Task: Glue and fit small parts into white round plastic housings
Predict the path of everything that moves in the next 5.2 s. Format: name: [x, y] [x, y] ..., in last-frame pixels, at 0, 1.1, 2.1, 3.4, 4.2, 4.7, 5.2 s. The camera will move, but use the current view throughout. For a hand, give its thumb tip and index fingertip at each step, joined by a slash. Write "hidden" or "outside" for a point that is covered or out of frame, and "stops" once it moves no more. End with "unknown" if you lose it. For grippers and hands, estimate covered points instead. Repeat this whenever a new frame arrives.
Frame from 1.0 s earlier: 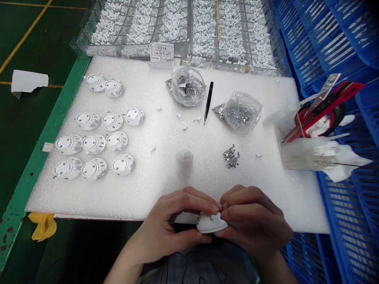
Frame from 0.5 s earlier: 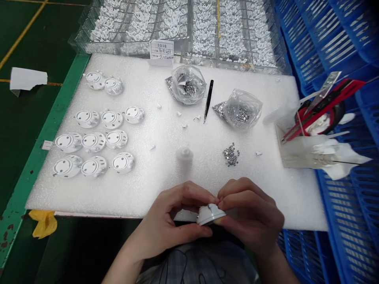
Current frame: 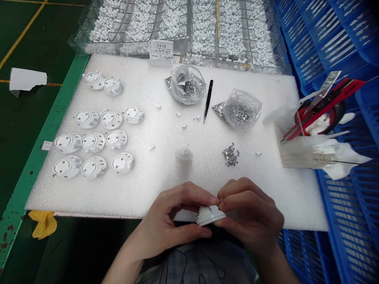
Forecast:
white round plastic housing: [211, 215] [207, 206] [207, 209] [206, 203] [207, 206] [212, 213] [214, 215]
left hand: [215, 237]/[218, 206] [211, 216]/[212, 200] [206, 204]/[215, 208] [199, 202]/[208, 200] [204, 206]/[216, 201] [221, 225]/[221, 206] [220, 225]/[223, 207]
right hand: [215, 219]/[217, 212] [217, 205]/[215, 193] [214, 206]/[215, 205] [213, 207]/[207, 191] [218, 206]/[214, 204] [221, 207]/[219, 208] [223, 211]/[226, 205]

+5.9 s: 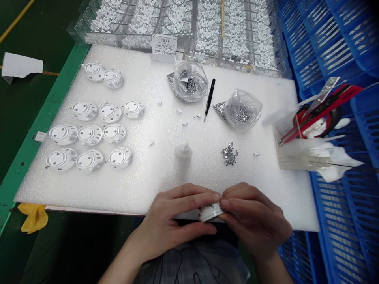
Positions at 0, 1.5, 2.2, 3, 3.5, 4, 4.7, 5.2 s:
left hand: [219, 230]/[228, 201] [217, 231]/[230, 199] [217, 237]/[231, 205] [217, 239]/[232, 206] [216, 233]/[216, 194] [217, 229]/[217, 206] [217, 234]/[221, 211] [216, 235]/[222, 214]
right hand: [220, 207]/[220, 206] [218, 210]/[224, 204] [221, 212]/[224, 214] [222, 212]/[220, 211] [220, 209]/[215, 204] [218, 210]/[215, 205] [219, 215]/[221, 205] [218, 218]/[220, 207]

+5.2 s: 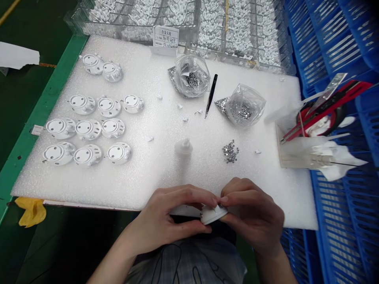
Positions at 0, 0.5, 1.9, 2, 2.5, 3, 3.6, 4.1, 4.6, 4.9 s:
white round plastic housing: [213, 215] [213, 215] [213, 218] [213, 216] [217, 219] [216, 218] [217, 218] [216, 223] stops
left hand: [215, 231]/[221, 211] [216, 235]/[222, 211] [221, 243]/[223, 213] [221, 240]/[223, 206] [224, 245]/[232, 207] [223, 247]/[230, 209] [220, 244]/[239, 204] [221, 253]/[237, 214] stops
right hand: [217, 215]/[219, 204] [221, 208]/[220, 207] [222, 207]/[218, 212] [222, 206]/[218, 210] [224, 207]/[223, 213] [219, 209]/[225, 207] [220, 209]/[225, 208] [219, 215]/[227, 215] [218, 218]/[226, 217] [216, 217]/[224, 214]

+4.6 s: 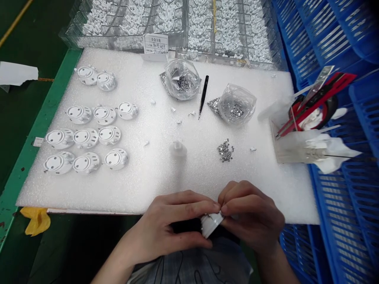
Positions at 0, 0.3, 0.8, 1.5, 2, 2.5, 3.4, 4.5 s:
left hand: [216, 252]/[233, 212] [217, 253]/[231, 214] [217, 251]/[233, 212] [218, 246]/[223, 203] [217, 246]/[220, 207] [216, 250]/[222, 209] stops

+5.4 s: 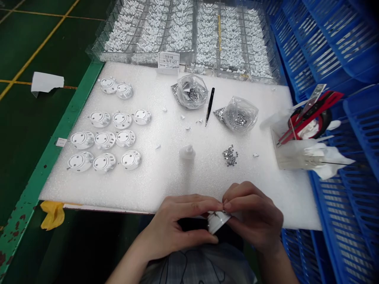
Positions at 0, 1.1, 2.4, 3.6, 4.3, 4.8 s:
white round plastic housing: [218, 222] [219, 220] [219, 220] [191, 232] [199, 192] [199, 191]
translucent glue bottle: [187, 157] [187, 157] [187, 157] [187, 158] [304, 168] [283, 190]
left hand: [223, 245]/[232, 209] [226, 240]/[228, 206] [221, 240]/[229, 206] [199, 255]/[197, 222] [197, 188]/[202, 177] [199, 186]/[203, 175]
right hand: [222, 215]/[224, 212] [225, 210]/[224, 214] [223, 213]/[227, 213] [187, 166]/[184, 148] [317, 151]/[290, 174] [262, 171]/[272, 201]

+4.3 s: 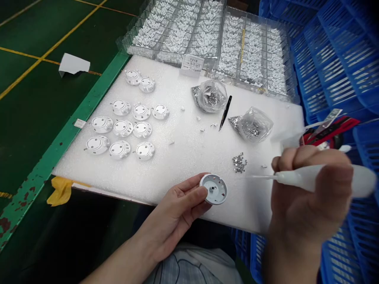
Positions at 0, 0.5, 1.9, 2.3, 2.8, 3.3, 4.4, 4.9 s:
translucent glue bottle: [323, 180] [302, 196] [239, 161] [221, 163] stops
thin metal rod: [343, 183] [343, 183] [343, 183] [343, 183] [347, 182] [263, 190] hidden hidden
left hand: [215, 184]/[216, 176] [216, 183]/[216, 175] [212, 179]/[212, 175] [212, 178]/[210, 172] [212, 180]/[208, 174] [214, 180]/[217, 174] [216, 181]/[217, 176] [216, 181]/[214, 176]
right hand: [343, 163]/[305, 185] [288, 175]/[285, 207] [225, 163]/[225, 156] [334, 181]/[372, 182] [375, 183]/[364, 188] [348, 197]/[303, 194] unknown

